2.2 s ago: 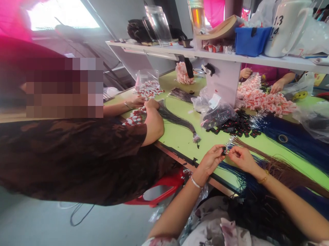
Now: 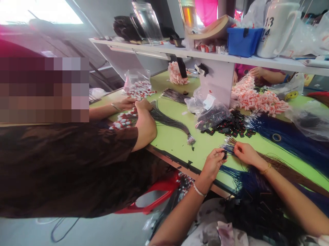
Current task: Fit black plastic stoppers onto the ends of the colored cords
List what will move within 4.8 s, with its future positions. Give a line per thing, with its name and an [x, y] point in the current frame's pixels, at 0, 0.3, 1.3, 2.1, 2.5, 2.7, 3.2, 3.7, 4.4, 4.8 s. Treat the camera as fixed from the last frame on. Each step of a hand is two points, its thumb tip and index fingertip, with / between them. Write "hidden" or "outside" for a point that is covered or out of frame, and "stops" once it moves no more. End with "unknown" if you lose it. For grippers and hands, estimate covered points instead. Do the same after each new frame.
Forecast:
blue cord with metal tip: [233, 148] [232, 145] [229, 156] [230, 156] [231, 157] [231, 157] [236, 155] [235, 155] [236, 156] [234, 159]
brown cord with metal tip: hidden hidden hidden hidden hidden hidden hidden [237, 142] [233, 140] [230, 149]
right hand: [235, 149]/[236, 152] [233, 146]/[234, 148] [230, 157]/[230, 159] [229, 156]/[230, 159] [229, 157]/[230, 160] [229, 156]/[230, 160] [240, 146]/[239, 147] [241, 145]/[240, 146] [234, 140]/[234, 142] [231, 151]/[231, 152]

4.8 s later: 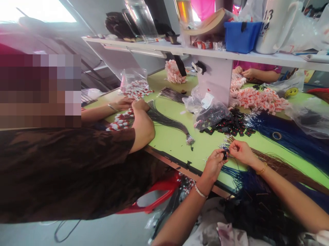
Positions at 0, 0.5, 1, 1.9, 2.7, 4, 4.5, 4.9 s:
black plastic stopper: hidden hidden hidden hidden [211, 141] [222, 155] [218, 157] [224, 154]
brown cord with metal tip: [230, 148] [230, 154] [231, 156] hidden hidden hidden hidden hidden
blue cord with metal tip: hidden hidden hidden hidden [225, 151] [227, 157] [230, 163] [236, 163]
left hand: [225, 154]/[224, 152] [225, 154]/[224, 152] [227, 154]/[225, 153] [226, 149]/[231, 146] [213, 145]/[213, 139] [222, 156]/[220, 153] [221, 160]/[219, 156] [226, 157]/[227, 151]

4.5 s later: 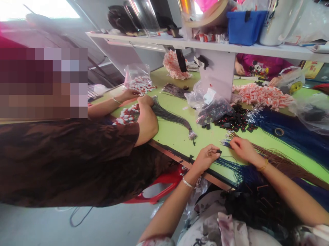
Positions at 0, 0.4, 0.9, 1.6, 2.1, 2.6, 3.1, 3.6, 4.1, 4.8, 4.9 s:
black plastic stopper: [219, 152] [225, 148] [225, 147] [224, 149] [225, 151] stops
blue cord with metal tip: [231, 157] [237, 157] [237, 158] [236, 161] [236, 159] [237, 158] [238, 156] [237, 157] hidden hidden hidden
blue cord with metal tip: [230, 143] [236, 143] [228, 142] [229, 149] [230, 151] [232, 150] [237, 151] [236, 152] hidden hidden hidden
brown cord with metal tip: hidden hidden hidden hidden hidden hidden [242, 139] [230, 139] [231, 149] stops
left hand: [222, 154]/[220, 151] [228, 151]/[229, 146] [226, 148]/[224, 145] [224, 148]/[224, 146] [226, 150]/[224, 147] [227, 149]/[225, 148] [228, 148]/[225, 146] [227, 149]/[225, 147] [226, 149]/[225, 146] [229, 150]/[227, 148] [229, 150]/[227, 147]
right hand: [232, 145]/[233, 149] [240, 142]/[240, 144] [229, 142]/[229, 144] [229, 150]/[231, 152] [228, 151]/[230, 153] [232, 146]/[232, 150] [245, 136]/[245, 138] [231, 140]/[232, 142] [232, 150]/[234, 154] stops

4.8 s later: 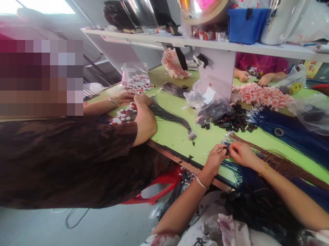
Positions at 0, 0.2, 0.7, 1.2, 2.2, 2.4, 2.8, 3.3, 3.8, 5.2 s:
black plastic stopper: hidden hidden hidden hidden [212, 133] [217, 139] [220, 145] [221, 146] [221, 147] [225, 151]
blue cord with metal tip: hidden hidden hidden hidden [226, 142] [226, 143] [226, 147] [227, 148] [227, 149] [236, 157]
left hand: [229, 150]/[227, 148] [229, 150]/[227, 148] [229, 152]/[229, 149] [242, 162]/[248, 157] [214, 137]/[216, 135] [218, 137]/[218, 135] [221, 145]/[221, 140] [221, 146]/[222, 142] [223, 147]/[221, 145] [226, 150]/[225, 148]
right hand: [231, 150]/[231, 153] [232, 151]/[233, 154] [231, 146]/[234, 151] [223, 159]/[223, 161] [224, 145]/[225, 147] [225, 145]/[226, 147] [227, 148]/[228, 151] [227, 150]/[229, 154] [225, 151]/[226, 155] [240, 141]/[240, 142]

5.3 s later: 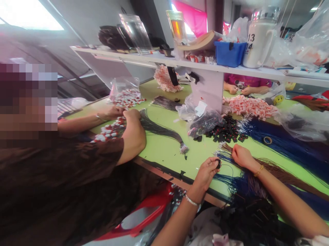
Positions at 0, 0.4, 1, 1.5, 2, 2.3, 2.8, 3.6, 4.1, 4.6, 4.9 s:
blue cord with metal tip: hidden hidden hidden [222, 151] [222, 161] [223, 162] [223, 163] [233, 164] [232, 164] stops
right hand: [234, 151]/[234, 152] [229, 148]/[229, 152] [242, 155]/[242, 157] [223, 151]/[223, 154] [223, 161]/[225, 165] [224, 162]/[225, 166] [222, 162]/[224, 167] [233, 153]/[233, 155] [232, 153]/[231, 153] [231, 153]/[231, 155] [224, 155]/[225, 157]

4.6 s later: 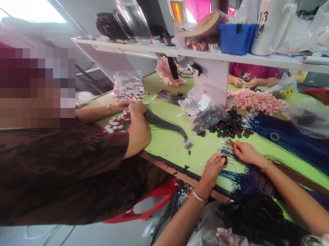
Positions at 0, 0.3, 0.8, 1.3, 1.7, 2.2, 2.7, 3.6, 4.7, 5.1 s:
black plastic stopper: hidden hidden hidden hidden hidden hidden hidden hidden [202, 144] [217, 155]
brown cord with metal tip: [233, 146] [227, 149] [228, 159] [229, 159] [229, 159] [229, 158] [229, 159] hidden hidden hidden
left hand: [226, 159]/[225, 156] [225, 158]/[224, 156] [224, 158]/[223, 156] [225, 159]/[223, 156] [225, 159]/[223, 156] [225, 159]/[223, 156] [226, 160]/[224, 158] [227, 162]/[232, 157] [202, 143]/[202, 140] [217, 158]/[217, 149]
right hand: [236, 149]/[235, 151] [228, 151]/[229, 154] [230, 159]/[232, 162] stops

